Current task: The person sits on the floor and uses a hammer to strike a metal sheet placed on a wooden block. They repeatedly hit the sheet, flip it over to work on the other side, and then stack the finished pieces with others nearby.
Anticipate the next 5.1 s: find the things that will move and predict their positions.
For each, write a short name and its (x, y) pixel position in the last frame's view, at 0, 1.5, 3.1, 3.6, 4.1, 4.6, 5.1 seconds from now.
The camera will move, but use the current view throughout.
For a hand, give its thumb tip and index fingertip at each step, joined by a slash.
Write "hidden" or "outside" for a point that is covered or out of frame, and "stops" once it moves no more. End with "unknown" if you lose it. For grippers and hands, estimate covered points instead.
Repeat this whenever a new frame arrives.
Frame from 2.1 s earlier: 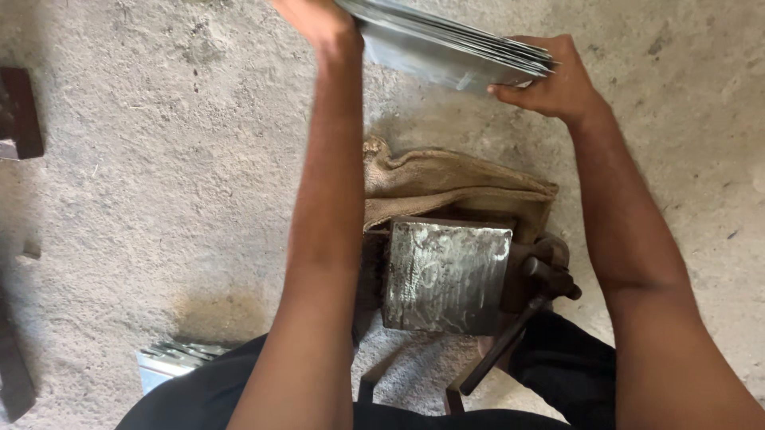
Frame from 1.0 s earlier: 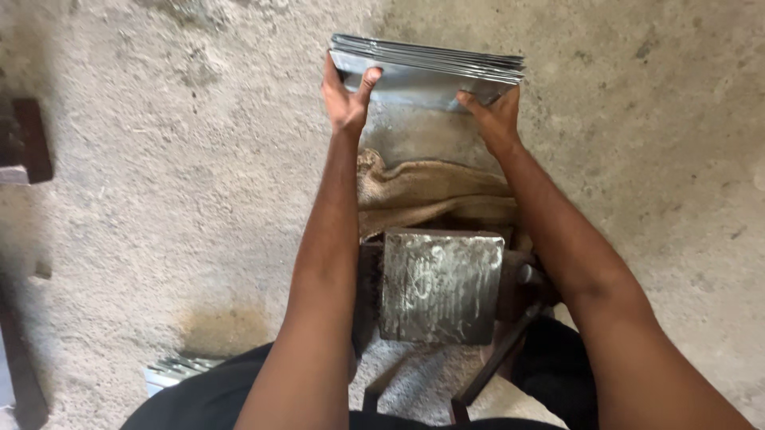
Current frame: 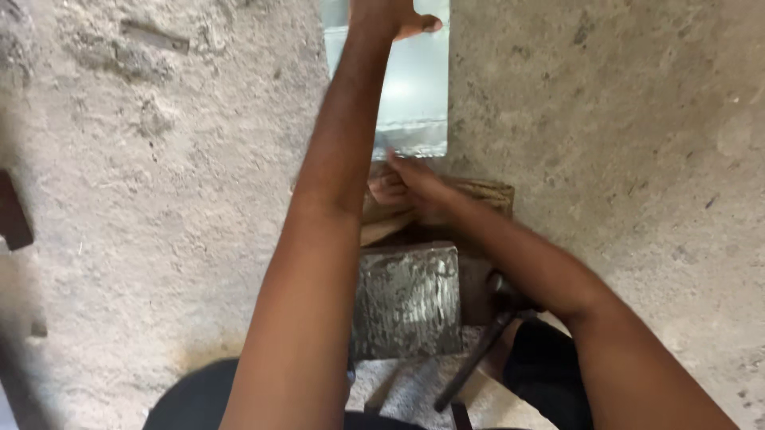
neat stack of galvanized metal sheets: hidden (397, 64) outside stops
loose bunch of ridged metal sheets: hidden hidden (226, 372) (254, 354) (237, 352) (185, 372) (387, 222)
right hand: (392, 160)/(385, 177) (408, 116)/(453, 77) (367, 147)/(367, 140) unknown

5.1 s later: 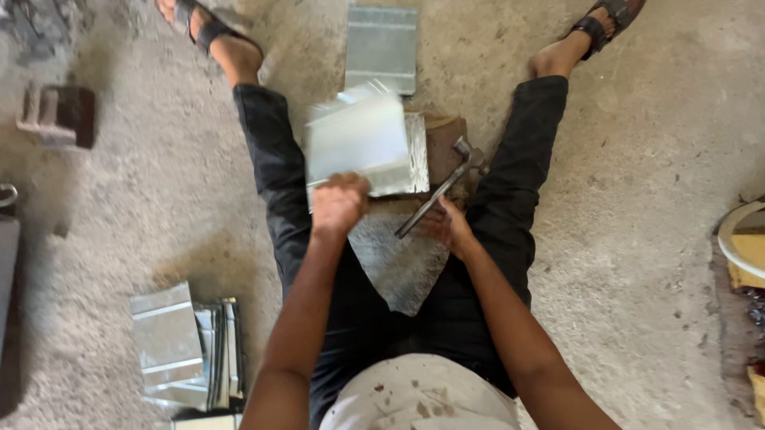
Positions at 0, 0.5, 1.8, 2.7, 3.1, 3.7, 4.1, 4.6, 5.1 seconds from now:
loose bunch of ridged metal sheets: (357, 143) (378, 138) (371, 98) (356, 96) (380, 71) (379, 104) (367, 92) (380, 96) (370, 96)
metal hammer: (438, 193) (459, 168) (467, 157) (476, 126) (480, 111) (469, 154) (449, 181) (423, 192) (413, 193)
left hand: (359, 188)/(360, 190) (348, 143)/(327, 135) (359, 101)/(318, 105) (375, 89)/(327, 93) (371, 76)/(325, 80) (358, 114)/(330, 108) (345, 99)/(316, 100) (372, 102)/(333, 96) (357, 107)/(317, 101)
right hand: (444, 195)/(431, 201) (441, 184)/(443, 192) (450, 168)/(459, 163) unknown

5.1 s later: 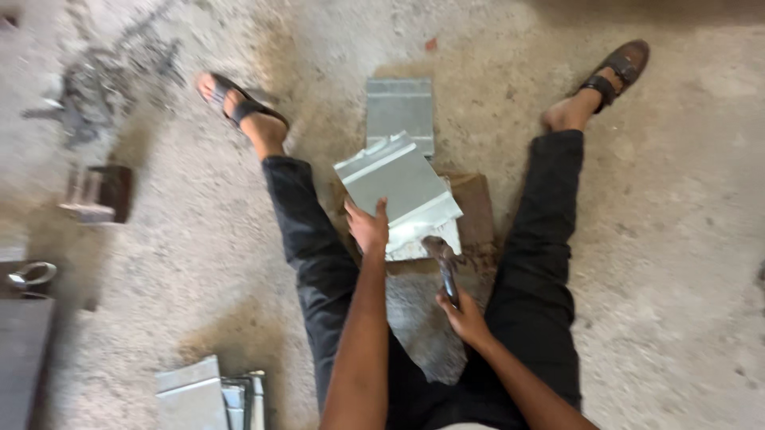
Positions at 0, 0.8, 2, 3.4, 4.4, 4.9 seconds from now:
loose bunch of ridged metal sheets: (397, 190) (414, 192) (408, 191) (417, 196) (388, 197) (388, 195)
metal hammer: (447, 277) (457, 287) (611, 329) (651, 303) outside (511, 234)
left hand: (385, 201)/(346, 198) (399, 200)/(359, 196) (394, 204)/(369, 201) (397, 197)/(362, 192) (371, 209)/(344, 206) (370, 207)/(344, 205)
right hand: (440, 299)/(444, 302) (446, 296)/(466, 265) (530, 321)/(519, 295) (552, 281)/(535, 257) (761, 409)/(657, 358) (523, 263)/(509, 279)

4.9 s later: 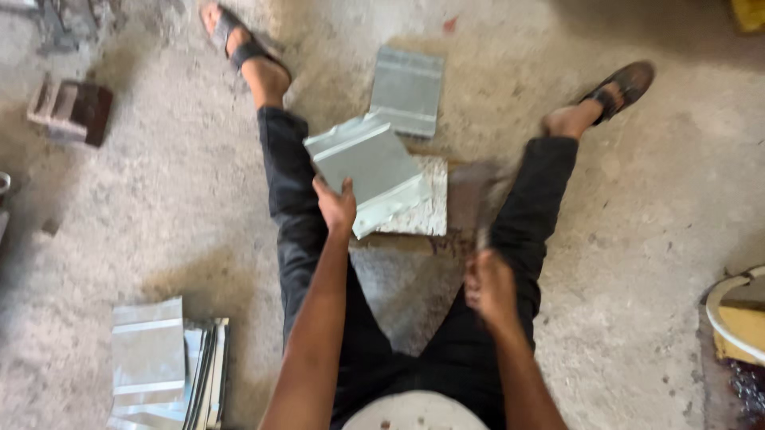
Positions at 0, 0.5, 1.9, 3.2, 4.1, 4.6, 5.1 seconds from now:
loose bunch of ridged metal sheets: (368, 172) (374, 167) stops
metal hammer: (483, 229) (466, 217) (523, 233) (634, 261) (445, 234) (462, 235) (493, 210)
left hand: (348, 180)/(322, 173) (360, 182)/(324, 157) (370, 176)/(325, 168) (366, 176)/(332, 167) stops
right hand: (489, 258)/(472, 271) (474, 242)/(466, 257) (520, 274)/(494, 274) (590, 281)/(549, 266) (460, 253)/(454, 260) (473, 246)/(469, 257) (497, 232)/(485, 251)

